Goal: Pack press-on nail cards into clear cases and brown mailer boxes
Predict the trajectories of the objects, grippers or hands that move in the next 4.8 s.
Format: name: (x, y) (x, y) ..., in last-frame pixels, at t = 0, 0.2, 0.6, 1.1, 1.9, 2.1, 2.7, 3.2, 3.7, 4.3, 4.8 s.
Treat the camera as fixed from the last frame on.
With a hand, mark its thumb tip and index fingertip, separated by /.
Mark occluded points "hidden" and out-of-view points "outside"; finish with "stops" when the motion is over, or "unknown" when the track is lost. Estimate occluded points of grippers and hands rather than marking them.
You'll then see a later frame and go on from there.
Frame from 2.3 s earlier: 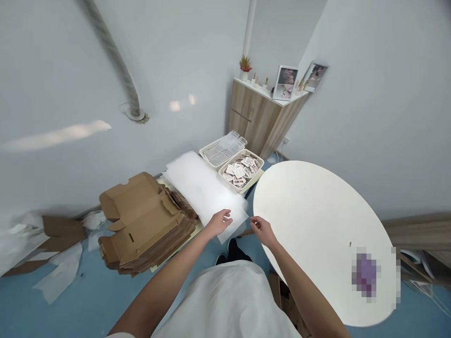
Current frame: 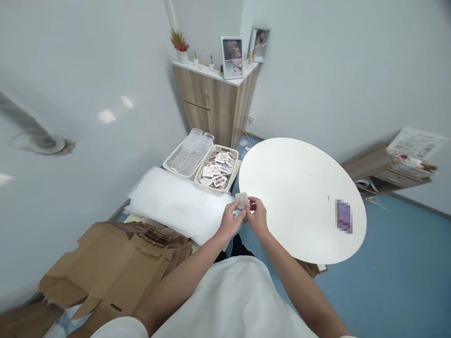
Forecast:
press-on nail card: (242, 200) (253, 208) (290, 214) (313, 217) (302, 212) (288, 206) (253, 199) (251, 197) (252, 194) (252, 181) (252, 181)
left hand: (244, 209)/(241, 201) (255, 214)/(256, 206) (285, 214)/(286, 215) (308, 211)/(303, 203) (301, 220)/(300, 202) (286, 214)/(284, 196) (250, 206)/(249, 193) (249, 206)/(248, 193) (250, 205)/(245, 192) (250, 192)/(245, 179) (249, 192)/(245, 179)
right hand: (248, 206)/(247, 199) (255, 216)/(253, 208) (291, 226)/(290, 213) (324, 220)/(317, 211) (309, 215)/(308, 203) (290, 215)/(292, 198) (256, 206)/(258, 193) (254, 205)/(256, 191) (254, 203)/(258, 195) (253, 191)/(258, 183) (254, 191)/(258, 183)

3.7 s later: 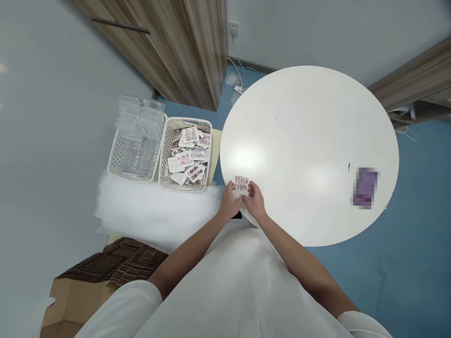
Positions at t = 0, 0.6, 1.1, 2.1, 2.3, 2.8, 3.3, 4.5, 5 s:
press-on nail card: (241, 184) (239, 165) stops
clear hinged plastic case: hidden hidden hidden hidden hidden hidden hidden (148, 116) (127, 130)
left hand: (240, 199)/(232, 181) (238, 181)/(230, 163) (237, 182)/(229, 163) (238, 224)/(233, 214) (230, 235)/(226, 224) (192, 261)/(188, 248) (166, 231)/(160, 215) (152, 132)/(144, 115) (131, 144)/(119, 126)
right hand: (244, 196)/(250, 181) (242, 179)/(248, 165) (243, 180)/(248, 165) (260, 218)/(257, 206) (253, 226)/(249, 218) (206, 246)/(206, 235) (180, 207)/(183, 194) (152, 139)/(162, 124) (146, 152)/(155, 131)

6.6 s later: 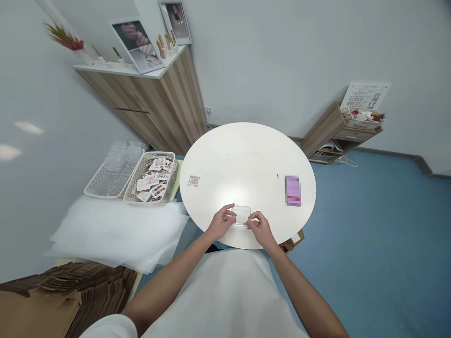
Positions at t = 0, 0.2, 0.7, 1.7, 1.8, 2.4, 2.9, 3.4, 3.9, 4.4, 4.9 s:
clear hinged plastic case: (242, 215) (244, 213) (240, 208) (238, 200) (238, 202) (240, 203) (243, 195) (244, 192) stops
left hand: (236, 217)/(234, 205) (238, 214)/(237, 203) (235, 222)/(235, 196) (233, 222)/(232, 199) (234, 221)/(232, 199) (236, 221)/(235, 203) (237, 214)/(238, 202) (238, 211)/(237, 196) (236, 211)/(234, 196) (190, 191)/(186, 182) (190, 193)/(189, 183)
right hand: (248, 220)/(251, 220) (249, 229)/(250, 213) (245, 222)/(245, 207) (247, 203)/(249, 196) (244, 213)/(248, 202) (243, 216)/(247, 206) (248, 213)/(247, 206) (250, 210)/(247, 204) (250, 210)/(253, 202) (206, 194)/(210, 188) (196, 192)/(201, 184)

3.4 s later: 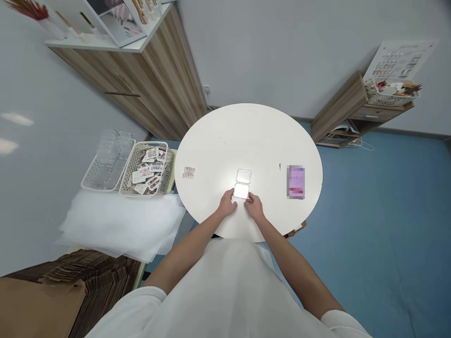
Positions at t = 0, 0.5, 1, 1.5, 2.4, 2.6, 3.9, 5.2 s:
press-on nail card: (188, 173) (188, 173) (188, 173) (188, 174) (198, 184) (205, 186) (242, 191) (250, 210)
clear hinged plastic case: (242, 184) (243, 184) (243, 184) (243, 184) (243, 184) (243, 184) (243, 184) (252, 204)
left hand: (235, 204)/(235, 189) (233, 204)/(231, 189) (185, 184)/(181, 174) (186, 185)/(185, 174) (193, 191)/(195, 183) (199, 193)/(203, 184) (237, 202)/(237, 191) (241, 211)/(241, 204)
right hand: (248, 204)/(245, 197) (248, 204)/(252, 195) (201, 187)/(206, 180) (191, 185)/(197, 176) (202, 187)/(207, 185) (210, 189)/(214, 188) (247, 202)/(247, 193) (263, 199)/(259, 194)

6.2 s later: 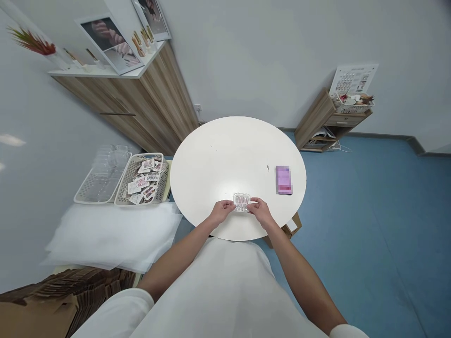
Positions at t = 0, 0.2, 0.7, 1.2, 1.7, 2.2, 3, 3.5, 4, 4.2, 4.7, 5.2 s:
press-on nail card: (242, 203) (239, 202) (213, 193) (180, 180) (181, 177) stops
clear hinged plastic case: (242, 202) (239, 202) (212, 193) (180, 179) stops
left hand: (236, 206)/(234, 205) (233, 204)/(232, 200) (206, 198)/(207, 192) (173, 184)/(176, 181) (175, 184)/(177, 177) (176, 188)/(173, 178) (172, 217)/(162, 206) (137, 247)/(129, 245) (138, 245)/(132, 242) (137, 244)/(134, 241) (108, 247)/(118, 243) (127, 236)/(134, 234)
right hand: (248, 206)/(250, 201) (246, 204)/(249, 200) (218, 198)/(221, 192) (186, 188)/(188, 178) (185, 187)/(189, 175) (183, 188)/(190, 174) (185, 206)/(189, 193) (159, 229)/(160, 222) (138, 235)/(141, 217) (139, 241)/(135, 229) (117, 254)/(106, 241) (127, 223)/(121, 223)

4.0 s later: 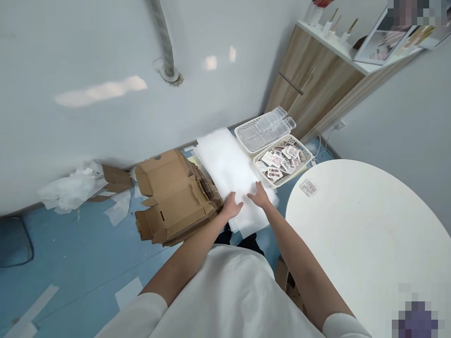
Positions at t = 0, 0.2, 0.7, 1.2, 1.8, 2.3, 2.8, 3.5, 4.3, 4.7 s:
press-on nail card: (308, 188) (308, 188) (308, 188) (308, 188) (308, 188) (308, 188) (308, 188) (308, 188) (320, 209) (336, 262)
clear hinged plastic case: (308, 188) (308, 188) (308, 188) (308, 188) (308, 188) (308, 188) (308, 188) (308, 188) (320, 209) (336, 262)
white foam wrapping sheet: (233, 177) (233, 177) (232, 175) (231, 174) (316, 214) (336, 254) stops
left hand: (242, 203)/(236, 193) (241, 200)/(237, 193) (235, 187)/(238, 190) (250, 194)/(250, 196) (300, 228)/(288, 210) (310, 251)/(315, 238) (312, 264)/(319, 253) (319, 238)/(320, 217) (315, 205)/(314, 204) (335, 260)/(335, 260)
right hand: (247, 196)/(254, 183) (242, 199)/(244, 186) (237, 199)/(238, 183) (258, 187)/(254, 182) (352, 256)/(353, 244) (341, 300)/(346, 288) (337, 292)/(339, 277) (334, 257)/(339, 244) (320, 227)/(324, 217) (337, 285)/(341, 271)

